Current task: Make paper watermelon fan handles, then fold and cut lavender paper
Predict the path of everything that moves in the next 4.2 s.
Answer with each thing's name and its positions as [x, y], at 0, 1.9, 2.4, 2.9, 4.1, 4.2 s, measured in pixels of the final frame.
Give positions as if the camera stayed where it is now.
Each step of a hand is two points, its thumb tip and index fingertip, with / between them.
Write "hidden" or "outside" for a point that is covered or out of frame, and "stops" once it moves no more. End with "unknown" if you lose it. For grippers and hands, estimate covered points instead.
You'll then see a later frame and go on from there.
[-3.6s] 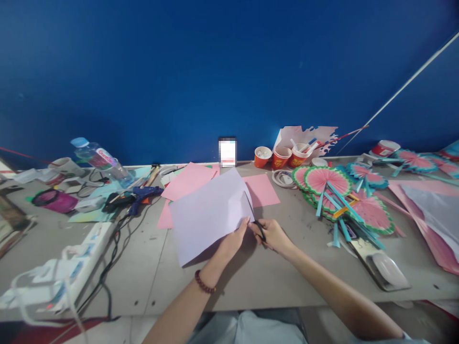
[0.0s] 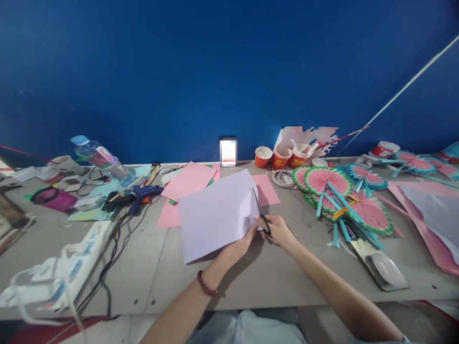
black-handled scissors: [262, 217] [263, 214] [264, 213] [266, 212] [268, 209] [268, 209]
right hand: [254, 218]/[261, 231] [255, 216]/[264, 228] [257, 213]/[266, 229] [258, 212]/[267, 229] [260, 209]/[268, 222] [260, 209]/[268, 222]

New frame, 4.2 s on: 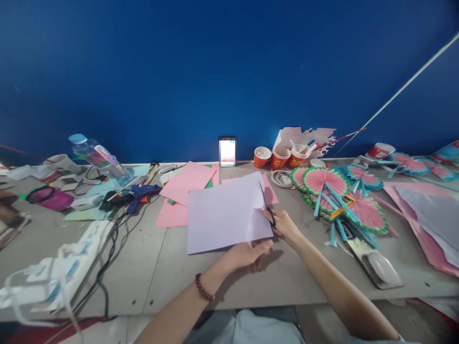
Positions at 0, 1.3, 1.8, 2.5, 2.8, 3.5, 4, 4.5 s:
left hand: [278, 254]/[274, 269] [242, 183]/[229, 188] [247, 189]/[230, 190] [246, 190]/[228, 188] [248, 193]/[228, 188] [249, 194]/[229, 190] [250, 194]/[231, 193] [252, 197]/[232, 192]
right hand: [260, 208]/[267, 222] [253, 219]/[262, 228] stops

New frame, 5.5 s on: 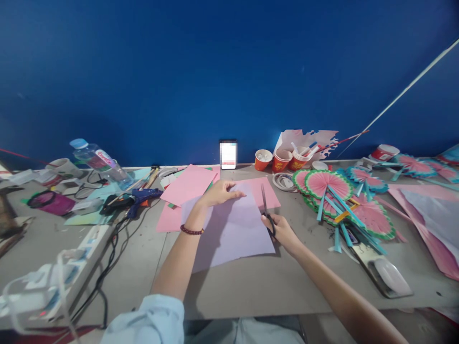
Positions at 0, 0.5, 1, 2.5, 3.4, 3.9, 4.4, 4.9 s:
lavender paper sheet: [229, 226] [210, 225] [200, 236] [211, 213] stops
black-handled scissors: [266, 213] [262, 226] [255, 260] [261, 222] [259, 228] stops
left hand: [247, 195]/[229, 193] [213, 196]/[213, 197] [196, 206]/[201, 205] [207, 176]/[200, 180] stops
right hand: [259, 216]/[266, 227] [250, 239]/[255, 231] [248, 252]/[251, 256] [255, 228]/[262, 235] [253, 235]/[262, 240] stops

